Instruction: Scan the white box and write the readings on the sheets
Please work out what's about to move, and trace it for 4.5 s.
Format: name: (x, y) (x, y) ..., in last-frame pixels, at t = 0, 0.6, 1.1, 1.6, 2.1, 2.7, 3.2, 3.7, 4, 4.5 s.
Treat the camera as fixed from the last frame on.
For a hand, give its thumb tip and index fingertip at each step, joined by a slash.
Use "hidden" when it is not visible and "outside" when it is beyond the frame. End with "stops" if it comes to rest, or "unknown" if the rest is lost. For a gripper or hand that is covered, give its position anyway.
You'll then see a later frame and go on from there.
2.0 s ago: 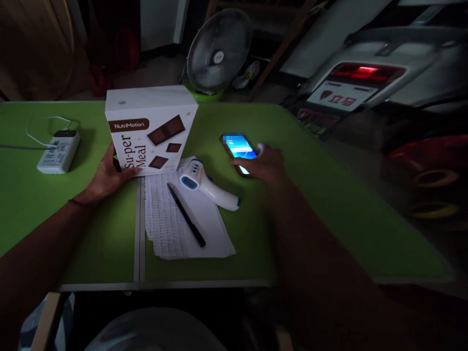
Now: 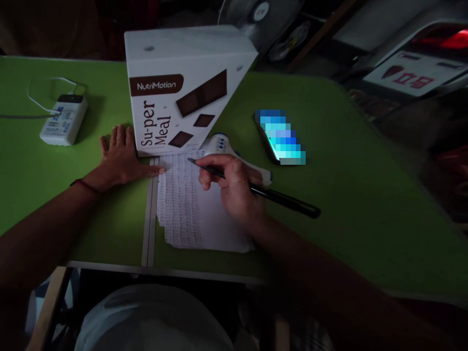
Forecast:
black pen: (254, 188) (245, 180) (231, 178) stops
right hand: (228, 159)/(199, 171) (198, 173)/(196, 170) (191, 171)/(192, 173) (190, 173)/(191, 175) (191, 173)/(193, 176) (193, 171)/(195, 175) (193, 172)/(195, 176) stops

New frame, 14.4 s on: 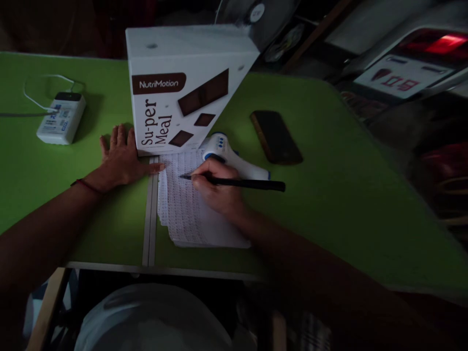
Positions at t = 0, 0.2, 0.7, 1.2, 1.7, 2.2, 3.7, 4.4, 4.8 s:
white NutriMotion box: (184, 92) (184, 92) (184, 92) (184, 92) (184, 92) (184, 92) (184, 92) (181, 93) (175, 96)
black pen: (233, 181) (234, 182) (236, 179) (238, 179) (236, 179) (236, 181) (237, 181) (208, 203) (198, 210)
right hand: (193, 177)/(196, 181) (193, 178)/(198, 181) (198, 174)/(199, 178) (198, 174)/(199, 179) (198, 175)/(199, 179) (197, 176)/(197, 180) (197, 178)/(199, 183) (190, 184)/(175, 189) (222, 169)/(226, 162)

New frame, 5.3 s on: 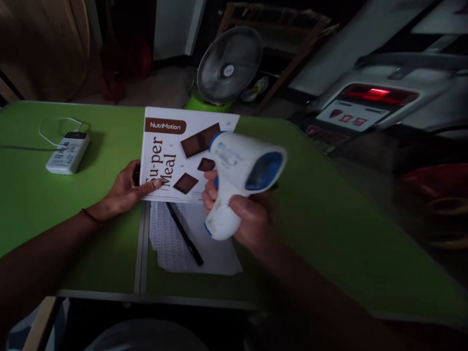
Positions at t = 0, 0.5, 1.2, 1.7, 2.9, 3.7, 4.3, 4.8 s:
white and blue handheld scanner: (238, 180) (214, 181) (213, 182) (211, 181) (200, 186) (204, 189) stops
right hand: (225, 195)/(208, 179) (199, 190)/(194, 193) (198, 190)/(194, 194) (198, 192)/(197, 199) (186, 202)/(183, 190) (190, 203)/(186, 190) (192, 202)/(189, 191) (191, 202)/(191, 190)

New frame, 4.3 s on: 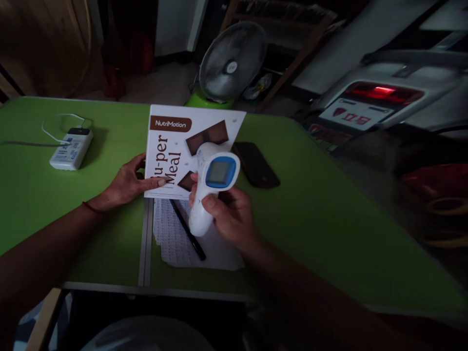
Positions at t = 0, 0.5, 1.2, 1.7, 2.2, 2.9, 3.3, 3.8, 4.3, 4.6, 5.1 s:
white NutriMotion box: (188, 150) (188, 145) (181, 134) stops
black pen: (187, 230) (187, 230) (187, 230) (195, 220) (245, 202) (219, 192) (222, 187) (219, 185) (222, 189) stops
white and blue handheld scanner: (210, 183) (212, 182) (220, 180) stops
left hand: (169, 183)/(162, 164) (165, 175)/(157, 156) (158, 162)/(152, 147) (157, 190)/(138, 197) (171, 217)/(167, 196) (160, 195)/(149, 200) (154, 188)/(140, 197) stops
right hand: (196, 197)/(193, 187) (195, 198)/(194, 186) (227, 190)/(215, 176) (189, 208)/(179, 200) (211, 186)/(197, 188) (192, 189)/(187, 192) (193, 188)/(195, 188) (191, 190)/(191, 188) (196, 188)/(196, 192) stops

